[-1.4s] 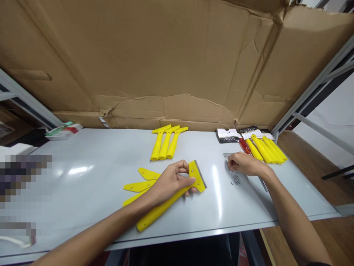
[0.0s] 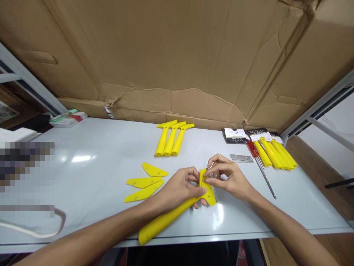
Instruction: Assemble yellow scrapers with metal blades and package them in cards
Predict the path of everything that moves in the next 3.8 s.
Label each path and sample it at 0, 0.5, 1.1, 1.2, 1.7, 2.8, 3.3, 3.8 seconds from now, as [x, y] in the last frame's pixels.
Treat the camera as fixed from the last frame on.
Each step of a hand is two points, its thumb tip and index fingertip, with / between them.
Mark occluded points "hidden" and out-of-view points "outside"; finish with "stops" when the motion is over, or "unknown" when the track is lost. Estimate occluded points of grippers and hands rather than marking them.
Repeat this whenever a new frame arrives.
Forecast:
yellow scraper with metal blade: [183, 208] [182, 206] [196, 191] [199, 190] [190, 189] [178, 176] stops
long red-handled screwdriver: [261, 166] [261, 166] [261, 166] [261, 166] [261, 166] [247, 155] [241, 157] [248, 156]
left hand: [215, 192]/[202, 183] [213, 192]/[202, 183] [210, 188]/[202, 185] [212, 188]/[202, 187] [206, 185]/[201, 190] [202, 186]/[201, 186] stops
right hand: [205, 182]/[204, 178] [205, 182]/[204, 181] [205, 183]/[206, 175] [205, 184]/[204, 176] [261, 145]/[257, 144] [254, 136]/[266, 127] [245, 138]/[258, 131] [247, 140]/[265, 127]

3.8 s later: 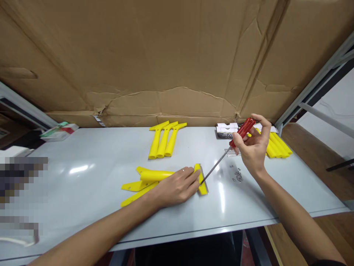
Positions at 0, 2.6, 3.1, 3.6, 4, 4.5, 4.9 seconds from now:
yellow scraper with metal blade: [171, 175] [175, 168] stops
long red-handled screwdriver: [229, 149] hidden [186, 156] [185, 155] [184, 154] [195, 146] [176, 152]
left hand: [198, 185]/[198, 185] [199, 175]/[196, 175] stops

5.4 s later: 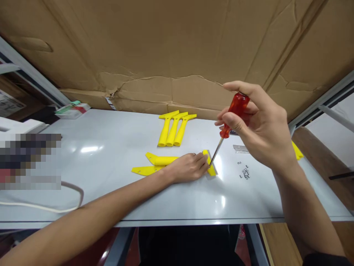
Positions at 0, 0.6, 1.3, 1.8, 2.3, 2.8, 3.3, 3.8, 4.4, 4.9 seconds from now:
small metal nut: hidden hidden hidden hidden hidden [228, 148] [209, 152] [207, 157] [215, 148] [217, 150]
left hand: [205, 167]/[204, 166] [206, 167]/[203, 166] [205, 167]/[201, 167] [206, 167]/[201, 167] [206, 168]/[202, 166] [207, 169]/[202, 169] [206, 169]/[201, 170] [205, 175]/[202, 175] [206, 178]/[202, 175] [206, 165]/[205, 166]
right hand: [223, 121]/[224, 92] [232, 114]/[242, 81] [252, 133]/[253, 130] [250, 139]/[250, 136] [252, 169]/[248, 165] [230, 150]/[229, 152] [211, 152]/[208, 155] [212, 155]/[208, 159] [214, 148]/[214, 150] [217, 151]/[215, 150]

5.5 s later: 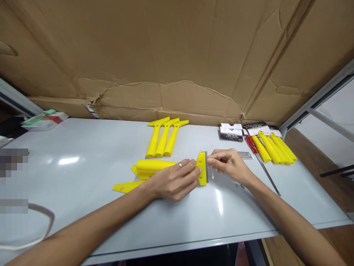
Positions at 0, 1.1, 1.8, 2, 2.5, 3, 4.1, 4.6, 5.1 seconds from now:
yellow scraper with metal blade: [173, 166] [171, 164] [165, 174] [174, 187] [175, 192] [178, 196] [174, 192] [178, 191] [177, 187]
small metal screw: hidden hidden [173, 135] [182, 150] [185, 157] [187, 159] [188, 159] [190, 160] [192, 156]
left hand: [196, 177]/[196, 180] [193, 169]/[200, 169] [188, 149]/[188, 155] [200, 164]/[194, 171] [203, 172]/[197, 179] [200, 169]/[194, 167] stops
right hand: [207, 162]/[206, 167] [207, 163]/[210, 170] [218, 149]/[217, 149] [216, 158]/[214, 159] [206, 160]/[206, 160] [202, 170]/[198, 175] [207, 168]/[199, 168] [209, 161]/[203, 172] [207, 174]/[205, 183]

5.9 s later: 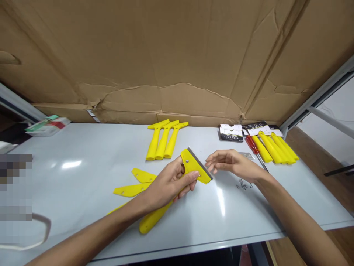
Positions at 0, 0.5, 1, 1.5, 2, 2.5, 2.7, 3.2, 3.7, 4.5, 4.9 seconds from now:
yellow scraper with metal blade: [174, 194] [173, 194] [161, 179] [166, 186] [169, 196] [174, 195] [174, 195] [173, 190] [173, 199] [174, 198] [178, 208]
small metal screw: [187, 161] [185, 159] [169, 142] [176, 149] [184, 159] [185, 161] [186, 162] [184, 157] [189, 162] [184, 159] [191, 166]
small metal nut: hidden hidden [193, 179] [193, 188] hidden hidden hidden hidden hidden hidden hidden
small metal screw: hidden hidden hidden hidden hidden hidden hidden hidden hidden [229, 162] [205, 176]
left hand: [203, 173]/[195, 173] [202, 169]/[195, 173] [190, 153]/[182, 160] [195, 158]/[186, 165] [198, 170]/[193, 172] [200, 172]/[193, 174] [201, 173]/[194, 176] [201, 169]/[194, 172] [204, 176]/[197, 183] [196, 170]/[192, 166] [204, 178]/[200, 173]
right hand: [212, 165]/[206, 166] [206, 172]/[203, 172] [196, 180]/[193, 179] [192, 192]/[190, 189] [203, 172]/[200, 172] [202, 172]/[198, 177] [202, 172]/[199, 180] [204, 175]/[199, 175] [238, 165]/[238, 166] [232, 166]/[230, 167] [208, 179]/[206, 180]

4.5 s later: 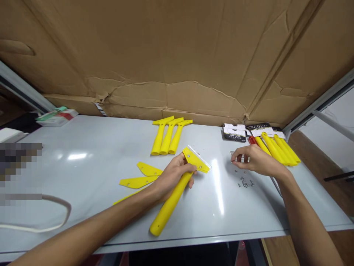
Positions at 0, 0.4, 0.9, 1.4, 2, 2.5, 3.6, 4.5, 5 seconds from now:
yellow scraper with metal blade: [178, 191] [183, 201] [184, 198] [184, 197] [182, 195] [182, 183] [178, 181] [184, 178] [185, 177]
long red-handled screwdriver: [253, 143] [253, 143] [253, 143] [253, 143] [253, 143] [253, 143] [267, 152] [245, 153] [246, 153]
small metal screw: [189, 155] [195, 162] [195, 161] [194, 160] [195, 166] [191, 171] hidden hidden hidden
small metal screw: [232, 161] [208, 173] [207, 172] [207, 171] [208, 177] hidden hidden hidden hidden
left hand: [200, 166]/[195, 163] [208, 174]/[203, 170] [208, 172]/[203, 169] [207, 172]/[202, 169] [211, 180]/[205, 173] [207, 180]/[203, 175] [203, 195]/[205, 194] [206, 187]/[212, 185] [207, 186]/[212, 182]
right hand: [234, 165]/[232, 166] [211, 175]/[210, 176] [210, 174]/[208, 172] [212, 174]/[208, 171] [205, 181]/[205, 165] [261, 139]/[260, 139] [287, 127]/[296, 117] [265, 130]/[274, 129] [266, 131]/[277, 130]

